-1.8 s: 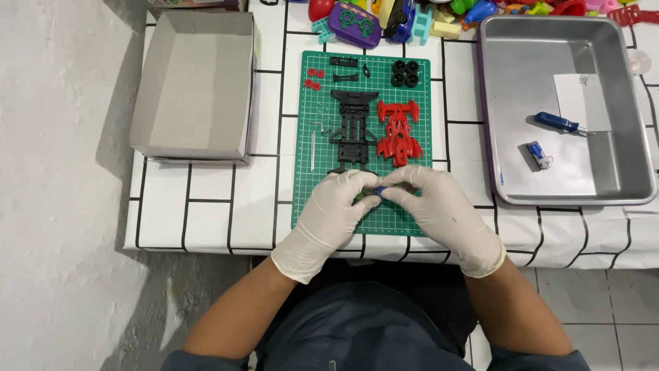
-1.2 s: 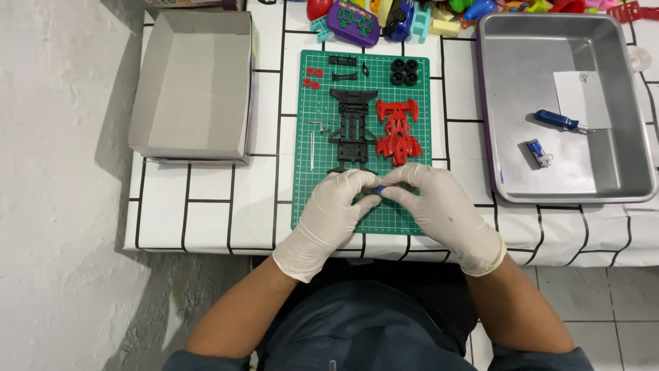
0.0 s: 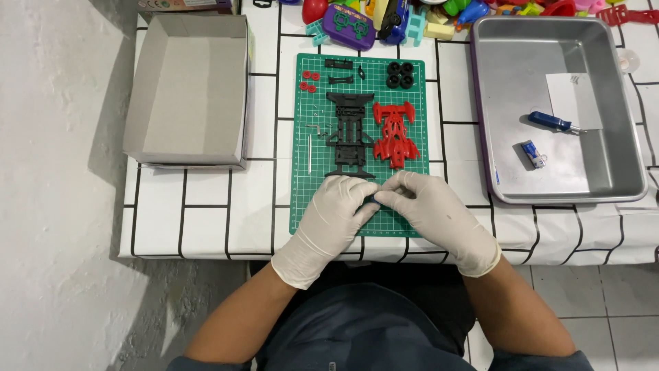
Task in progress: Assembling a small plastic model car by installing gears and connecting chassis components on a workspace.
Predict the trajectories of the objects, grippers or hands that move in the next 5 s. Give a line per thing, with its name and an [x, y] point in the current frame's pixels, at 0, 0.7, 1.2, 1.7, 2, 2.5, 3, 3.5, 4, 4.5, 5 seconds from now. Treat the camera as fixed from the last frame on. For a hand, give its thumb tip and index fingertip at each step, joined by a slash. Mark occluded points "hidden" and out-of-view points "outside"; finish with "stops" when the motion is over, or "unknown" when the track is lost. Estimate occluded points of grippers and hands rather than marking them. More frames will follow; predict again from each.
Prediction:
small silver motor with blue cap: [371, 198] hidden hidden [372, 199] [375, 185] [372, 194] [371, 192] [390, 206] [401, 207] [397, 198] [397, 196]
left hand: [379, 205]/[380, 191] [378, 205]/[381, 193] [378, 206]/[380, 195] [377, 207]/[379, 196] [382, 197]/[378, 178] [373, 196]/[380, 193] [374, 196]/[378, 193] [398, 219]/[391, 195] [386, 212]/[380, 164] [331, 97]/[338, 89] [330, 122]/[325, 121]
right hand: [377, 197]/[380, 198] [378, 198]/[382, 203] [378, 199]/[382, 203] [378, 198]/[379, 197] [409, 189]/[404, 174] [384, 211]/[393, 196] [391, 216]/[402, 192] [402, 210]/[401, 178] [406, 211]/[402, 184] [398, 207]/[399, 192] [387, 83]/[394, 78]

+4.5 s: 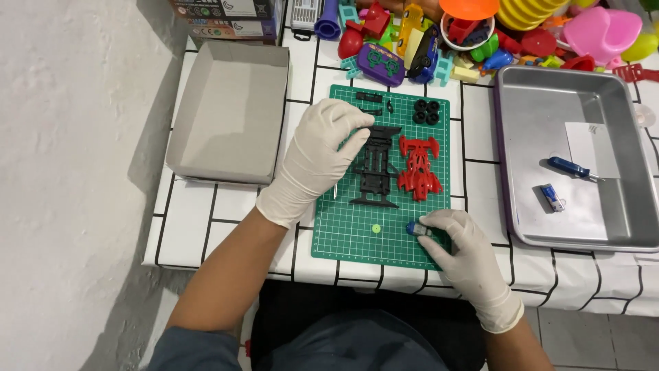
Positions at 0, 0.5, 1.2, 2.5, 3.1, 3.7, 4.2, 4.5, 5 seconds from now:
left hand: [368, 129]/[375, 122] [356, 149]/[352, 148] [358, 144]/[350, 146] [409, 133]/[411, 121] [400, 127]/[403, 122] [375, 106]/[385, 101] [373, 125]/[372, 125] [374, 136]/[369, 136] [376, 131]/[367, 136]
right hand: [419, 237]/[422, 223] [422, 120]/[429, 116] [418, 127]/[417, 122] [411, 137]/[413, 136] [406, 136]/[410, 129] [417, 125]/[416, 124] [389, 141]/[394, 143] [388, 143]/[391, 146] [387, 145]/[390, 149]

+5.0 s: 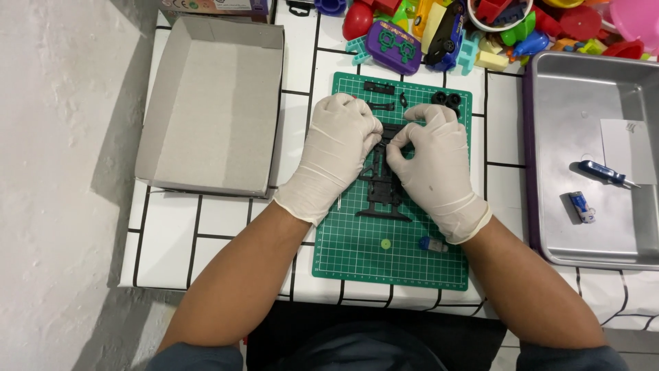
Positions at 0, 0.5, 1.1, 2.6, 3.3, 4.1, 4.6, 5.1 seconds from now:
black rectangular plastic cover: [379, 88] [379, 88] [379, 88] [379, 88] [379, 88] [379, 88] [379, 90] [412, 126]
left hand: [384, 130]/[373, 134] [388, 130]/[364, 137] [385, 140]/[375, 137] [359, 94]/[362, 90] [355, 89]/[361, 82] [361, 93]/[364, 89] [361, 93]/[364, 87] [400, 121]/[409, 106]
right hand: [397, 148]/[402, 153] [396, 149]/[401, 153] [401, 149]/[402, 147] [413, 104]/[405, 94] [393, 84]/[383, 76] [426, 102]/[418, 100] [394, 87]/[392, 86] [415, 125]/[409, 129]

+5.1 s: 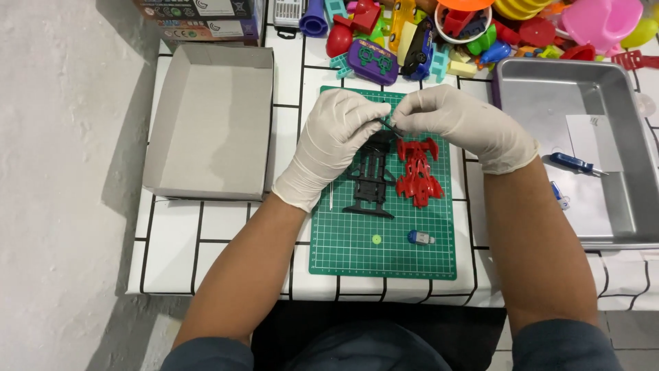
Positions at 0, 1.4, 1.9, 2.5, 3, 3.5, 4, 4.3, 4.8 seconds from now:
black rectangular plastic cover: [391, 127] [381, 135] [379, 136] [378, 139] stops
left hand: [381, 123]/[388, 109] [367, 137]/[373, 133] [367, 142]/[370, 142] [364, 144]/[365, 144] [366, 145]/[364, 145] [366, 144]/[363, 145] [364, 136]/[364, 143] [367, 136]/[363, 136] [367, 149]/[365, 144]
right hand: [395, 126]/[390, 130] [395, 143]/[389, 133] [396, 146]/[392, 137] [392, 149]/[390, 141] [389, 145]/[386, 140] [387, 145]/[384, 138] [387, 145]/[385, 143] [389, 149]/[387, 147] [398, 131]/[392, 129]

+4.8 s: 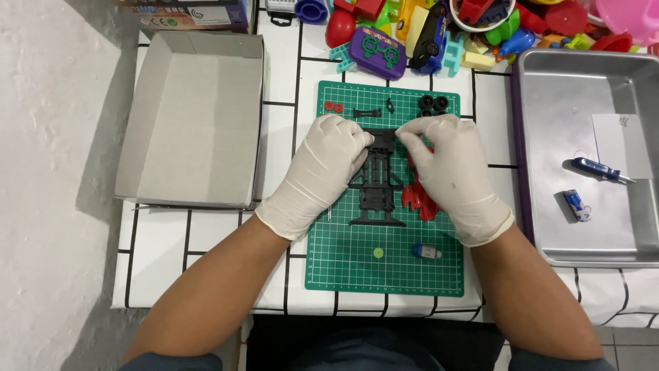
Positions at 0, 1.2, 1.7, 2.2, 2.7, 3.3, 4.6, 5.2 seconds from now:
black model car chassis: [378, 177] [384, 163] [393, 178] [387, 175] [381, 176] [378, 182] [382, 182] [377, 179]
black rectangular plastic cover: [381, 142] [394, 135] [399, 159] [391, 138] [384, 131] [385, 140] [387, 142] [378, 143]
left hand: [370, 149]/[368, 144] [385, 146]/[371, 137] [394, 165]/[388, 155] [381, 148]/[377, 147] [371, 134]/[369, 147] [378, 140]/[370, 158] [380, 144]/[371, 157] [341, 111]/[341, 111]
right hand: [404, 133]/[397, 130] [425, 129]/[420, 102] [401, 170]/[404, 162] [403, 151]/[398, 146] [393, 152]/[402, 94] [386, 164]/[378, 130] [396, 158]/[386, 131] [391, 156]/[387, 134]

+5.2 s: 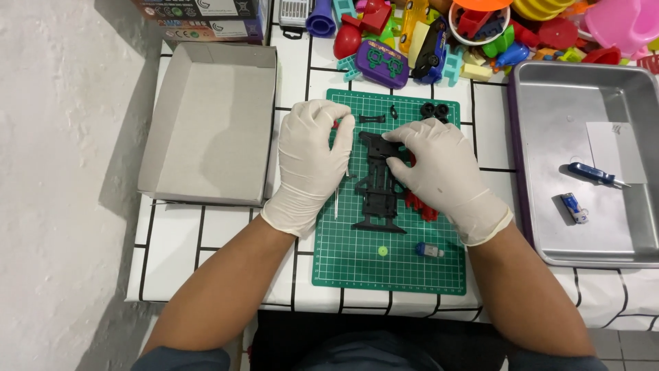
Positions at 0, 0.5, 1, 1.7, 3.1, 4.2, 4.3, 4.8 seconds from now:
left hand: [347, 116]/[347, 116] [349, 117]/[349, 119] [345, 115]/[346, 113] [344, 117]/[346, 121] [345, 168]/[343, 168] [391, 137]/[397, 131] [391, 141]/[398, 135] [394, 142]/[398, 139]
right hand: [394, 160]/[390, 139] [391, 161]/[386, 144] [391, 163]/[386, 144] [418, 119]/[426, 134] [433, 116]/[433, 127] [393, 154]/[397, 147] [394, 151]/[397, 149] [393, 154]/[396, 153]

